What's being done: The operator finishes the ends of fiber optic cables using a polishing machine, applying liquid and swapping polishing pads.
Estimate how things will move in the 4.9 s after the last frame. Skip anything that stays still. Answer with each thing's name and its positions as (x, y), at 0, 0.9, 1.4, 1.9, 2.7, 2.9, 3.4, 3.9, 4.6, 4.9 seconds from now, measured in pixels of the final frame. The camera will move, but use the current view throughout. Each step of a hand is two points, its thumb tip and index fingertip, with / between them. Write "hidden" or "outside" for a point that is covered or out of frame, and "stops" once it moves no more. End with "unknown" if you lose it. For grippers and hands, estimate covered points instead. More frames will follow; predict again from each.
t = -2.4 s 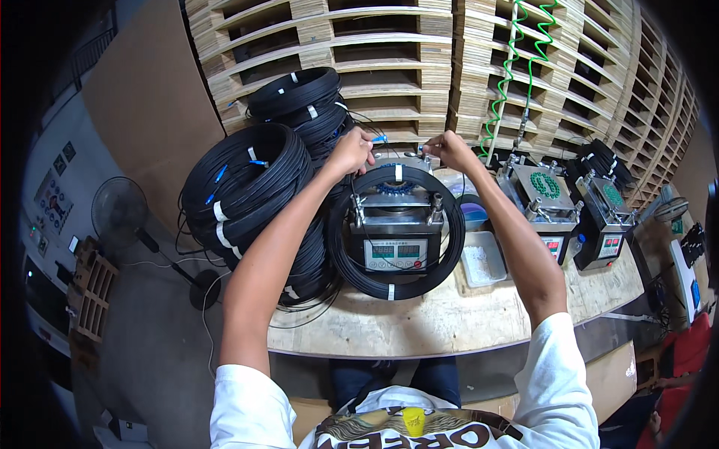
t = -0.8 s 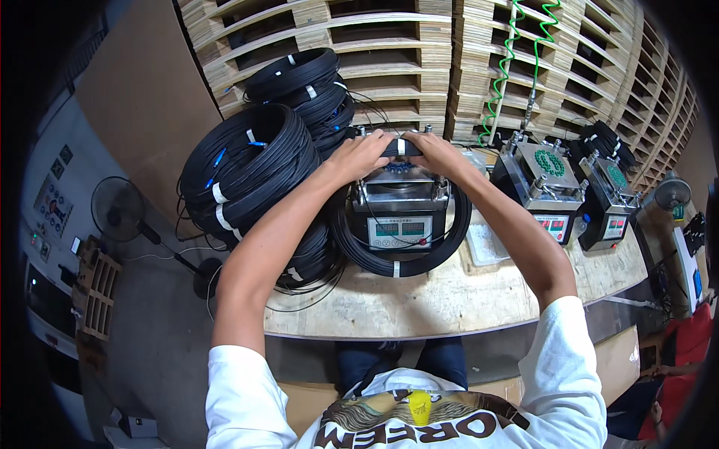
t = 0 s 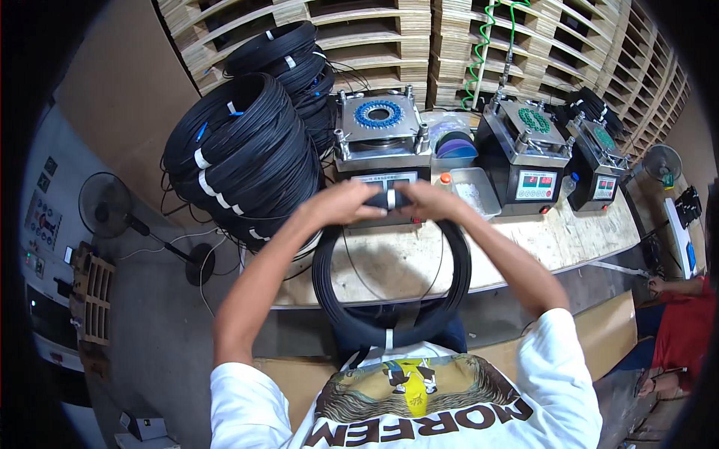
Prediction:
black fiber cable coil with blue connectors: (391, 269) (389, 290) stops
square metal polishing fixture with blue ring: (379, 114) (379, 114) (379, 114) (379, 114) (379, 114) (379, 114) (379, 84) (346, 73) (339, 85) (337, 85)
left hand: (381, 214)/(375, 196) (382, 243)/(375, 233) (374, 243)/(366, 229) (358, 244)/(356, 235) (344, 149)/(348, 147) (363, 128)/(342, 115) (364, 136)/(351, 112) (343, 115)/(333, 123) (334, 123)/(327, 125) (334, 122)/(327, 121)
right hand: (396, 214)/(392, 195) (400, 245)/(403, 229) (412, 245)/(410, 227) (416, 246)/(412, 228) (444, 174)/(438, 178) (418, 109)/(420, 118) (400, 77)/(406, 85) (353, 47)/(371, 56) (340, 57)/(361, 63) (338, 57)/(357, 65)

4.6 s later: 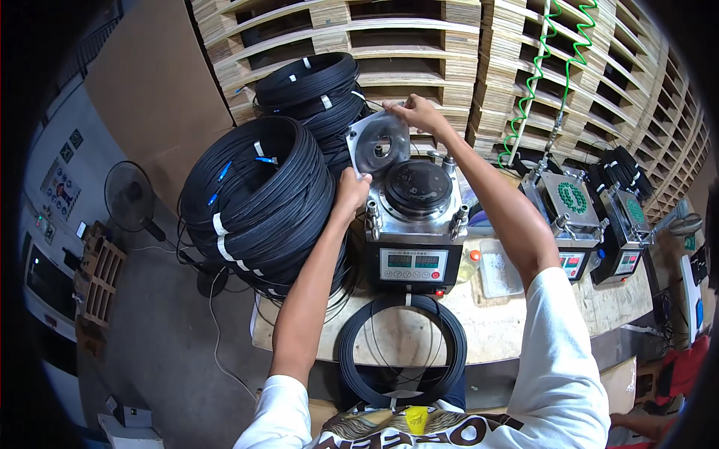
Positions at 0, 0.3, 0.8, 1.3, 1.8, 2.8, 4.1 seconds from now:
metal spray gun on green hose: (552, 143) (552, 143) (552, 143) (552, 143) (552, 143) (544, 133) (457, 172)
left hand: (367, 176)/(359, 176) (368, 175)/(360, 171) (367, 173)/(360, 165) (367, 169)/(356, 157) (363, 171)/(347, 144) (396, 174)/(401, 174) (409, 298)/(425, 281)
right hand: (382, 105)/(403, 112) (379, 104)/(399, 113) (394, 119)/(396, 119) (416, 128)/(405, 121) (535, 134)/(531, 131) (536, 123)/(541, 127) (452, 158)/(450, 155)

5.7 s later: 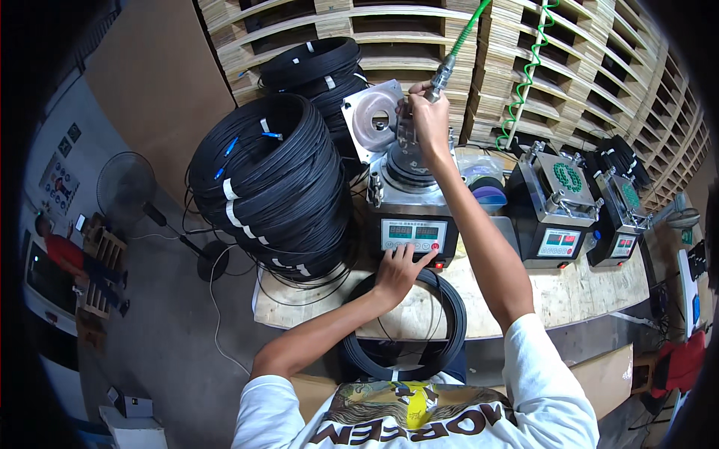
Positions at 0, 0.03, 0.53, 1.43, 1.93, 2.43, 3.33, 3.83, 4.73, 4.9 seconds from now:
metal spray gun on green hose: (416, 110) (415, 108) (445, 115) (438, 120) (444, 106) (460, 111) (446, 147) (447, 141) (442, 140) (443, 160)
left hand: (413, 262)/(436, 249) (413, 262)/(435, 249) (414, 263)/(436, 249) (407, 276)/(435, 250) (413, 279)/(434, 247) (375, 145)/(344, 113) (366, 146)/(365, 141) (364, 148)/(361, 146) (369, 150)/(368, 142) (364, 147)/(360, 137)
right hand: (413, 94)/(411, 94) (413, 93)/(410, 93) (439, 102)/(435, 102) (432, 103)/(432, 101) (444, 88)/(447, 82) (455, 97)/(455, 92) (438, 131)/(434, 133) (447, 129)/(443, 132) (439, 129)/(435, 125) (435, 147)/(431, 143)

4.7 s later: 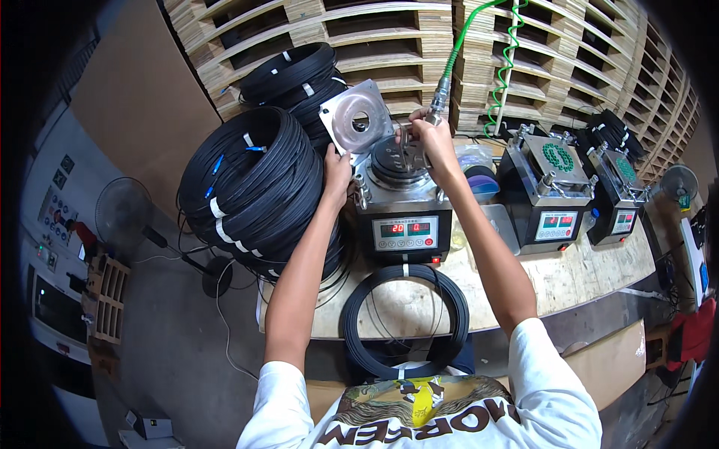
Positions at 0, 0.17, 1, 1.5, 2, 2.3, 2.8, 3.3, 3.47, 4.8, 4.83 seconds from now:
square metal polishing fixture with blue ring: (357, 119) (351, 119) (356, 120) (349, 119) (343, 122) (341, 123) (343, 123) (347, 120) (350, 119) (359, 119) (358, 119)
metal spray gun on green hose: (418, 135) (418, 156) (429, 130) (474, 130) (553, 97) (554, 98) (545, 112) (528, 107) (519, 104) stops
small bottle with orange cap: (458, 237) (458, 237) (458, 237) (458, 237) (458, 237) (458, 237) (458, 237) (458, 237) (467, 224) (417, 129) (421, 130)
left hand: (349, 153)/(347, 146) (343, 152)/(338, 141) (340, 147)/(330, 134) (337, 146)/(334, 139) (327, 148)/(323, 141) (323, 151)/(308, 144) (333, 148)/(325, 142) (331, 142)/(326, 141) (337, 144)/(330, 143) (348, 145)/(340, 140) (348, 145)/(340, 140)
right hand: (414, 124)/(409, 120) (411, 143)/(407, 139) (422, 120)/(422, 119) (454, 122)/(452, 127) (536, 87)/(545, 95) (542, 91)/(548, 90) (543, 97)/(545, 89) (460, 238)/(461, 209) (461, 234)/(468, 209) (435, 129)/(422, 117) (441, 129)/(427, 116)

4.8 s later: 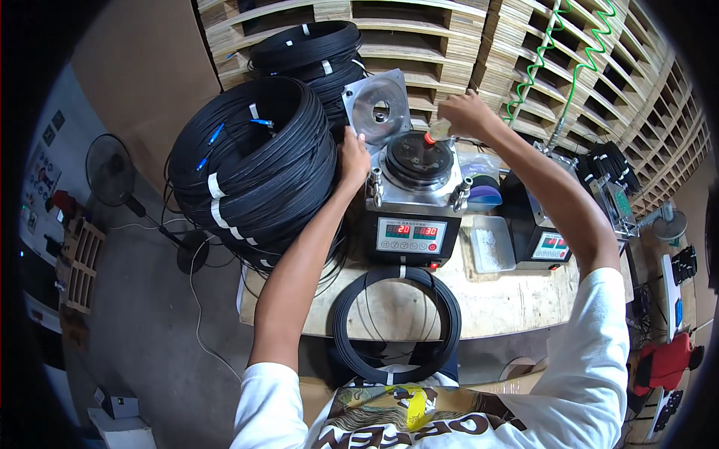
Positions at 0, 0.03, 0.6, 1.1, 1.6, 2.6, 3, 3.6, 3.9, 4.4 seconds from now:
square metal polishing fixture with blue ring: (377, 109) (377, 109) (376, 108) (373, 106) (376, 108) (372, 108) (374, 112) (424, 116) (420, 128) (414, 146)
small bottle with orange cap: (439, 130) (442, 132) (431, 130) (472, 152) (467, 231) (464, 238) stops
left hand: (361, 134)/(352, 127) (361, 134)/(353, 128) (358, 134)/(349, 130) (351, 133)/(342, 130) (349, 131)/(341, 126) (355, 147)/(352, 139) (362, 149)/(355, 145) (379, 133)/(374, 114) (379, 126)/(372, 112) (379, 142)/(369, 131)
right hand: (455, 134)/(443, 118) (460, 135)/(448, 119) (443, 137)/(433, 123) (465, 168)/(474, 148) (455, 240)/(468, 214) (420, 92)/(413, 82) (375, 67)/(379, 77) (449, 109)/(449, 90) (449, 127)/(450, 109) (444, 150)/(445, 135)

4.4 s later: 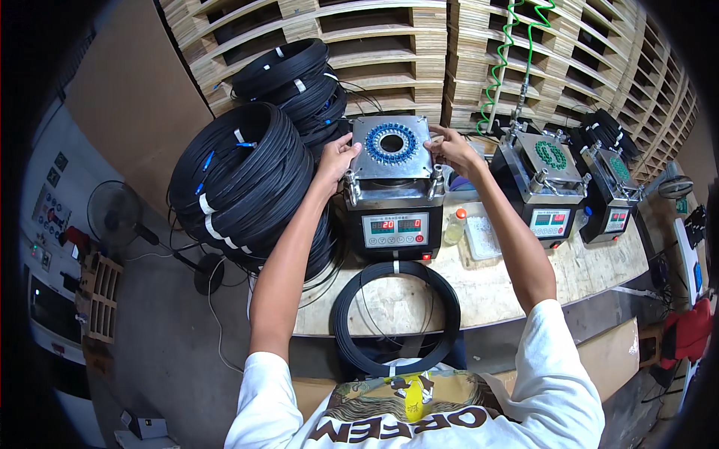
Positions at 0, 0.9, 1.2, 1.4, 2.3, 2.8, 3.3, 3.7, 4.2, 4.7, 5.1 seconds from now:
black fiber cable coil with blue connectors: (397, 319) (397, 319) (397, 319) (397, 319) (398, 334) (398, 332) (399, 333) (398, 333) (398, 331) (397, 332) (402, 334)
left hand: (362, 145)/(353, 136) (365, 152)/(353, 145) (352, 158)/(352, 152) (353, 198)/(347, 182) (368, 283)/(368, 277) (372, 279)/(372, 271) (373, 276)/(374, 274) (373, 281)/(374, 272) (370, 268)/(374, 261) (414, 271)/(420, 261) (410, 271)/(416, 269)
right hand: (425, 143)/(426, 129) (426, 149)/(428, 139) (436, 154)/(441, 147) (462, 201)/(464, 200) (429, 283)/(426, 275) (427, 276)/(419, 263) (419, 270)/(417, 268) (423, 281)/(415, 268) (426, 271)/(423, 263) (409, 281)/(405, 278) (430, 285)/(423, 280)

